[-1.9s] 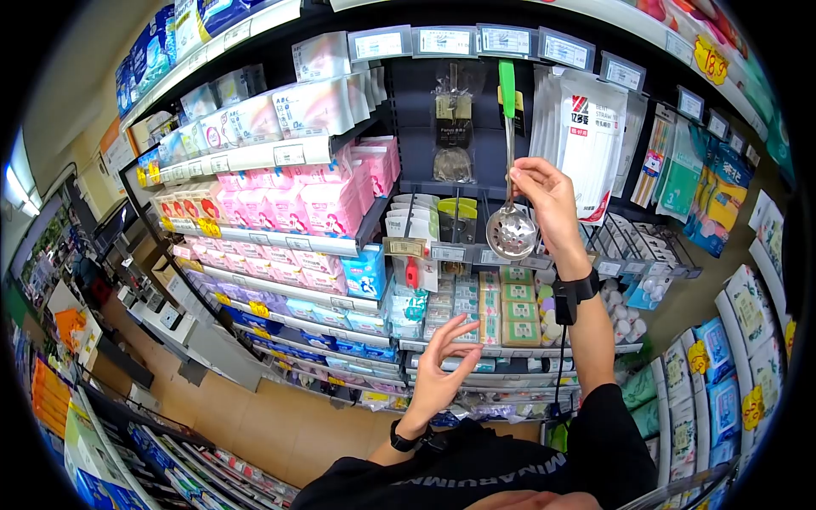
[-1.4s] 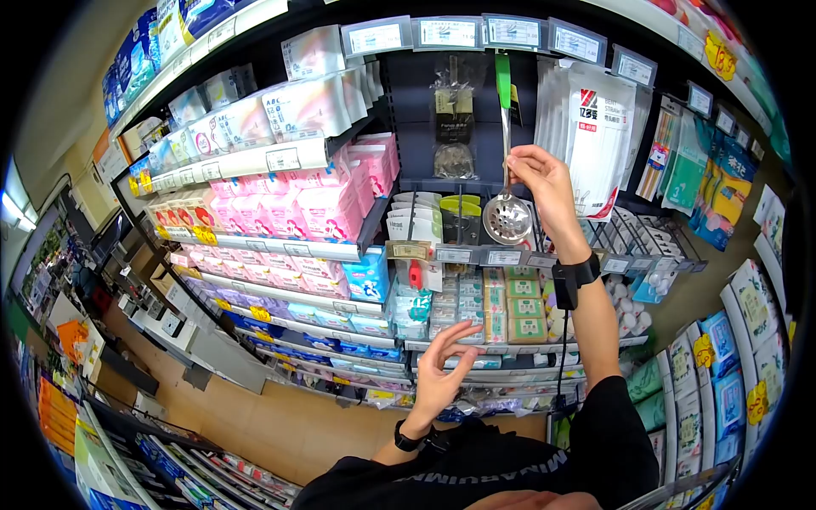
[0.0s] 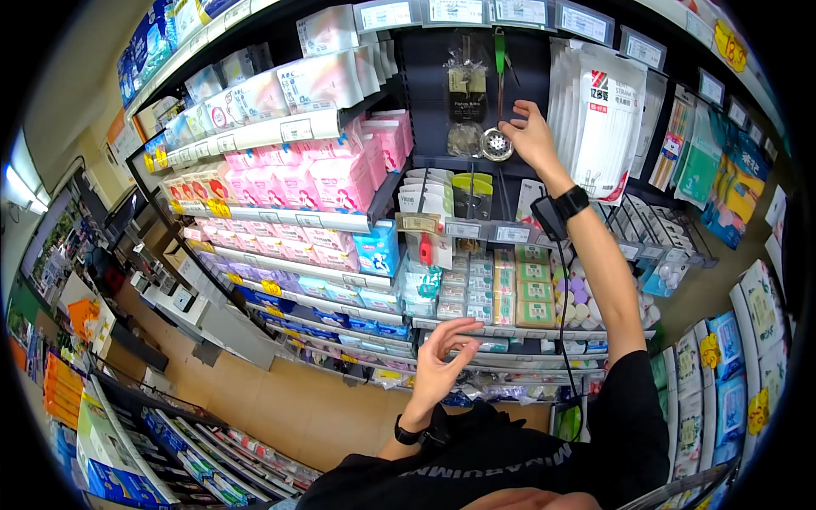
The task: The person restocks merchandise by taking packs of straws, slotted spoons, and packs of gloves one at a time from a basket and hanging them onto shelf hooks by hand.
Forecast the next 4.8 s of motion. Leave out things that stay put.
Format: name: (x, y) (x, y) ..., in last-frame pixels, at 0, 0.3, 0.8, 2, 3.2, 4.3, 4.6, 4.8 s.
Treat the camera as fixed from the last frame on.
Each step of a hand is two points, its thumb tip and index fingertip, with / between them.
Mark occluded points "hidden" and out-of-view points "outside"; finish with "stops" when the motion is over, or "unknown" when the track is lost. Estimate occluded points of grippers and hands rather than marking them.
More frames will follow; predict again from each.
left hand: (475, 345)/(470, 320) (502, 379)/(501, 350) (541, 465)/(542, 440) outside unknown
right hand: (504, 122)/(518, 102) (556, 250)/(557, 221) (590, 468)/(595, 445) unknown

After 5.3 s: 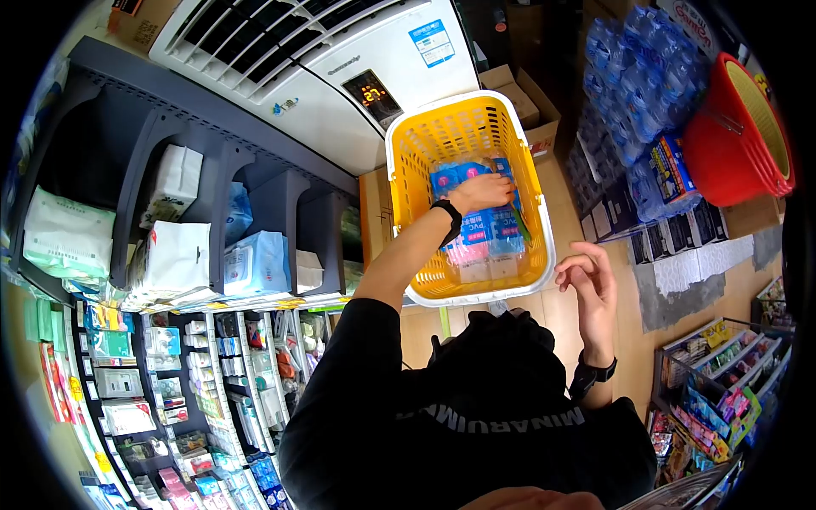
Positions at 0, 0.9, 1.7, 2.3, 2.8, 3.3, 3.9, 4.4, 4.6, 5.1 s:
green-handled slotted spoon: (509, 200) (472, 160) (288, 341) (262, 475) (267, 501) (231, 477) (200, 449) (172, 458) (162, 461) (148, 461)
left hand: (501, 196)/(503, 196) (473, 161)/(473, 159) (297, 338)/(297, 326) (275, 476)/(270, 470) (286, 501)/(284, 498) (248, 477)/(246, 476) (215, 449)/(213, 449) (184, 459)/(184, 458) (171, 462)/(171, 462) (156, 462)/(156, 462)
right hand: (577, 267)/(572, 245) (536, 259)/(532, 231) (334, 339)/(329, 329) (288, 465)/(285, 464) (285, 495)/(282, 493) (245, 473)/(244, 472) (211, 444)/(210, 444) (181, 454)/(181, 453) (169, 457)/(169, 456) (154, 459)/(154, 458)

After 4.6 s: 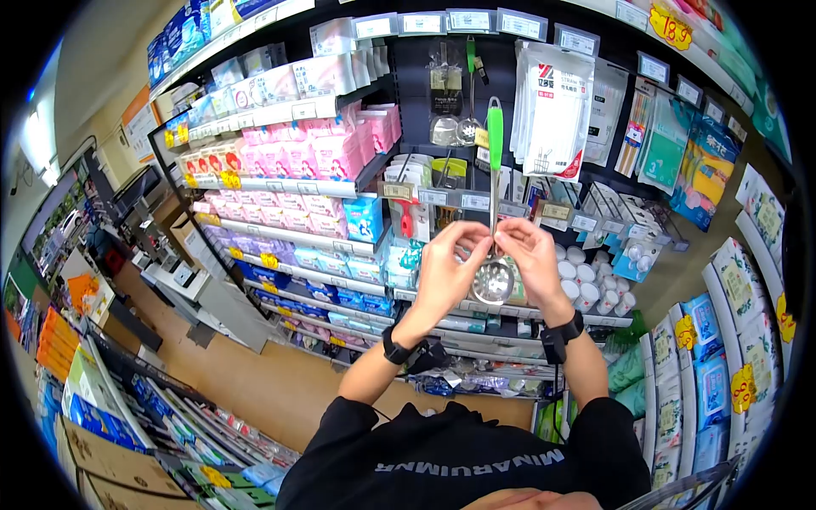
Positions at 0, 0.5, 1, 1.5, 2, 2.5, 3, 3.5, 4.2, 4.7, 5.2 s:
green-handled slotted spoon: (493, 204) (469, 125) (468, 111) (468, 109) (472, 97) (472, 96) (472, 97) (472, 97) (472, 97) (472, 97) hidden
left hand: (488, 241)/(483, 232) (466, 153)/(462, 149) (464, 135)/(461, 131) (447, 141)/(443, 133) (434, 186)/(436, 180) (420, 238)/(421, 230) (444, 318)/(443, 307) (496, 431)/(497, 421) outside outside unknown
right hand: (499, 236)/(496, 231) (474, 150)/(473, 147) (475, 132)/(473, 129) (473, 126)/(472, 126) (475, 108)/(474, 108) (476, 111)/(482, 106) (504, 316)/(486, 306) (586, 430)/(580, 414) outside outside unknown

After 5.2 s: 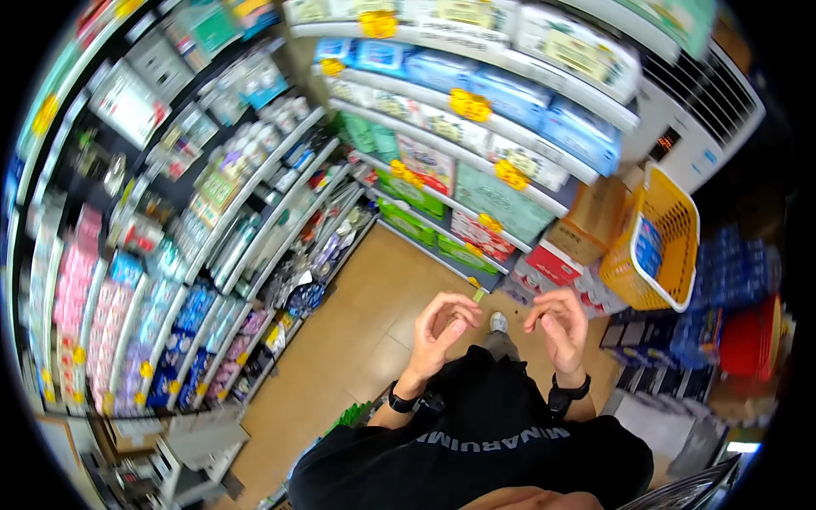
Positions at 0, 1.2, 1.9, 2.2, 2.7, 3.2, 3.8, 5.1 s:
blue pack of pink PVC gloves: hidden (696, 250) (683, 256) (685, 253) (737, 236) (757, 207) (640, 222) (341, 390)
left hand: (467, 321)/(472, 304) (666, 235)/(662, 234) (646, 257)/(646, 262) (649, 255)/(647, 256) (677, 229)/(678, 227) (679, 205)/(677, 200) (547, 257)/(539, 250) (368, 371)/(350, 351)
right hand: (544, 316)/(539, 298) (714, 302)/(710, 295) (714, 309)/(712, 302) (712, 305)/(710, 298) (705, 292)/(703, 285) (676, 262)/(679, 245) (600, 248)/(595, 237) (416, 331)/(404, 303)

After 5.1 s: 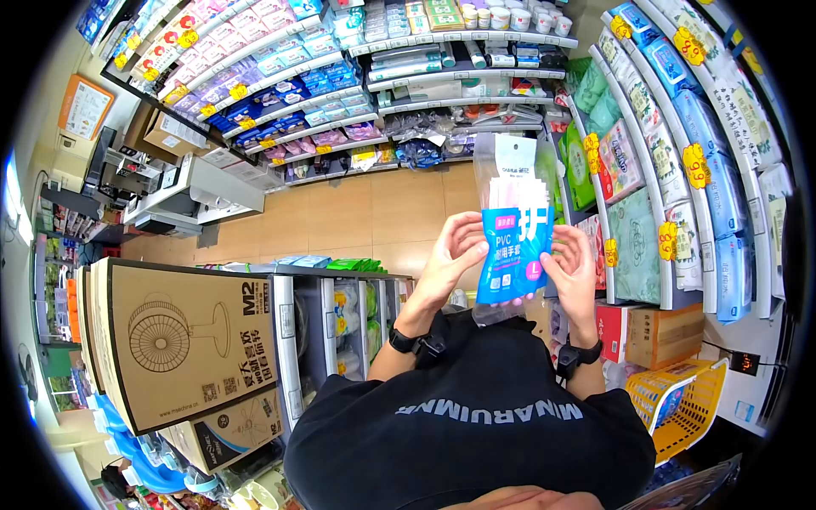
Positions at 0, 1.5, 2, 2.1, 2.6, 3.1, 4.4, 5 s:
blue pack of pink PVC gloves: (513, 229) (496, 222) (498, 216) (498, 215) (501, 216) (501, 216) (483, 236) (474, 239)
left hand: (487, 245)/(480, 215) (460, 234)/(457, 212) (456, 227)/(457, 206) (455, 224)/(457, 206) (455, 223)/(458, 206) (454, 225)/(459, 209) (472, 242)/(475, 224) (470, 246)/(441, 213)
right hand: (542, 257)/(555, 228) (546, 249)/(550, 224) (553, 246)/(559, 222) (554, 245)/(560, 221) (557, 245)/(560, 222) (552, 247)/(558, 227) (502, 272)/(506, 241) (517, 266)/(512, 243)

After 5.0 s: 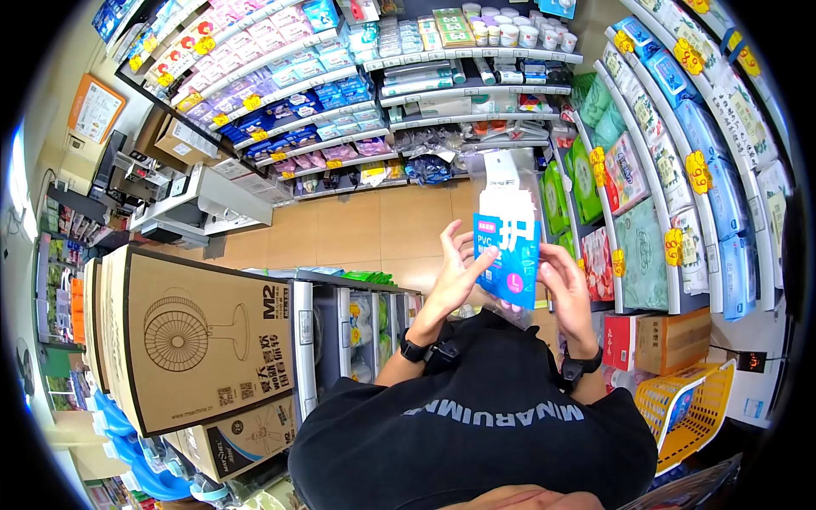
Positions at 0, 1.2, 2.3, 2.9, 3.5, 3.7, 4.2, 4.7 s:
blue pack of pink PVC gloves: (506, 237) (448, 101) outside outside stops
left hand: (492, 251)/(461, 222) (418, 126)/(405, 108) outside outside stops
right hand: (537, 270)/(531, 248) (486, 125)/(489, 97) outside outside outside stops

